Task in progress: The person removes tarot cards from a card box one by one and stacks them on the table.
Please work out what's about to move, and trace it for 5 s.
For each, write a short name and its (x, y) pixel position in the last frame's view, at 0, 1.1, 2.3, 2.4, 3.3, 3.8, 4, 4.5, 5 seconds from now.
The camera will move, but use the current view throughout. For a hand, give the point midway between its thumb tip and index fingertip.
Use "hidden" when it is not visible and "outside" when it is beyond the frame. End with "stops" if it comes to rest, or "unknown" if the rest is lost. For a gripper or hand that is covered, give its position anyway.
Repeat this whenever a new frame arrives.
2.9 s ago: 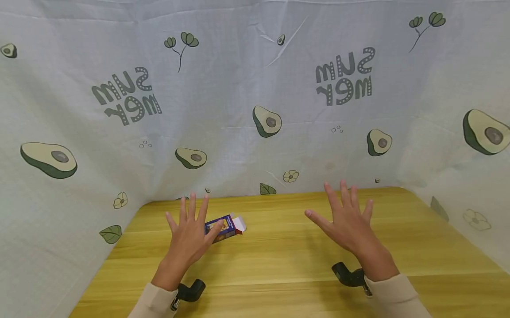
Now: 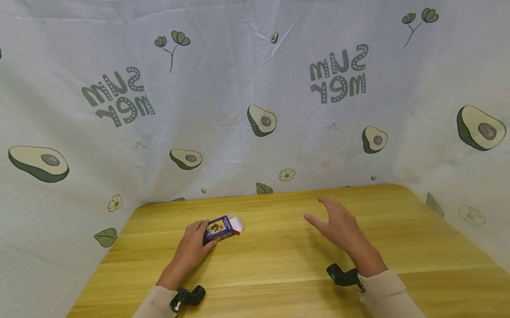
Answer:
purple tarot card box: (217, 229) (246, 244) (262, 253) (261, 251) (258, 246) (255, 245) stops
left hand: (221, 232) (252, 246) (270, 255) (269, 254) (271, 248) (268, 248) stops
right hand: (323, 209) (315, 213) (301, 219) (298, 220) (283, 240) stops

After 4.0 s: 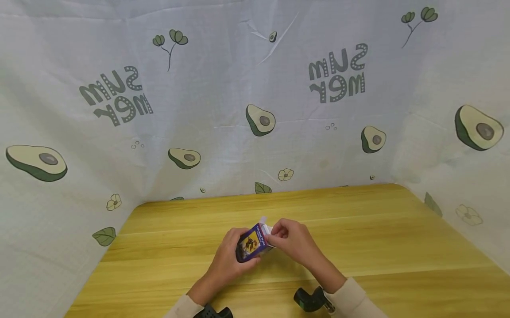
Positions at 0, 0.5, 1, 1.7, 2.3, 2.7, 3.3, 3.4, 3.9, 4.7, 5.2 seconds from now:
white tarot card with red figure: hidden hidden hidden (272, 236) (271, 232) (278, 226) (293, 216) (297, 217) (308, 219) (317, 223) (322, 231)
right hand: (279, 239) (278, 237) (278, 238) (284, 235) (291, 228) (301, 221) (319, 210) (321, 208) (326, 203) (332, 209) (337, 216)

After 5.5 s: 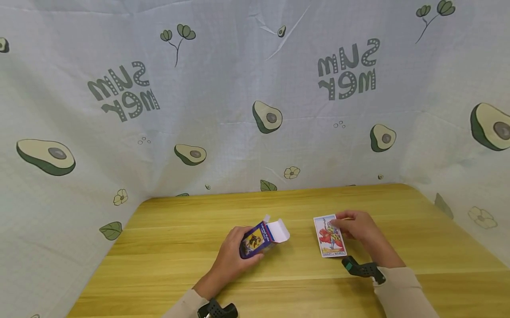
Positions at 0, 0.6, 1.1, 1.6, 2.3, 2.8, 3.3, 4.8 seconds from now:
right hand: (344, 222) (346, 230) (348, 232) (348, 232) (348, 230) (339, 221) (316, 217) (285, 231)

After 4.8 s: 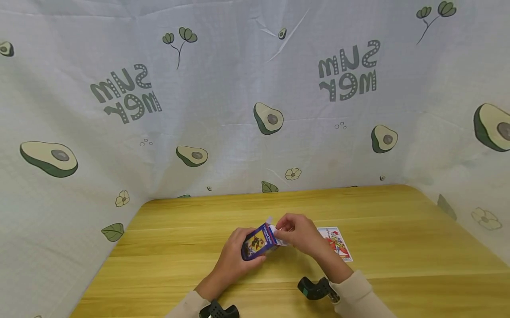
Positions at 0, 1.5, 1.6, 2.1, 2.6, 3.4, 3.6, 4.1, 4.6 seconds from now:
blue and yellow tarot card: hidden (273, 231) (274, 231) (277, 235) (281, 232) (286, 224) (291, 220) (304, 216) (311, 219)
right hand: (286, 232) (286, 237) (286, 237) (290, 235) (297, 228) (311, 215) (317, 212) (330, 210) (337, 212)

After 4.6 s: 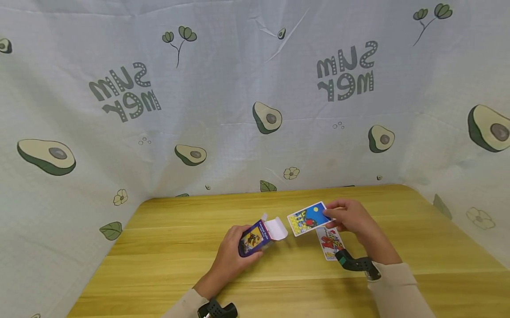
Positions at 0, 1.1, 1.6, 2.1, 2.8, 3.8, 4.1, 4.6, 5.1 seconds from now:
blue and yellow tarot card: (309, 219) (323, 231) (327, 233) (332, 239) stops
right hand: (335, 212) (340, 216) (341, 218) (344, 224) (345, 226) stops

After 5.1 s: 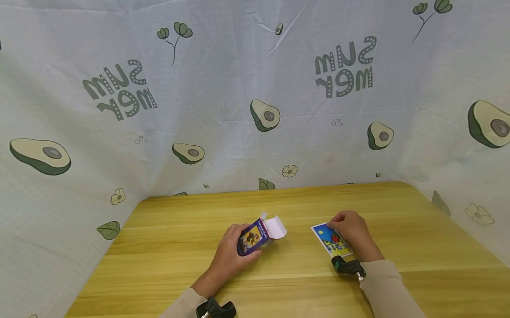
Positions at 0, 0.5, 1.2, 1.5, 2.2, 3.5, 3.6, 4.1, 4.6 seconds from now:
right hand: (341, 227) (341, 227) (348, 228) (349, 230) (344, 230) (284, 231) (283, 232) (282, 236) (284, 238)

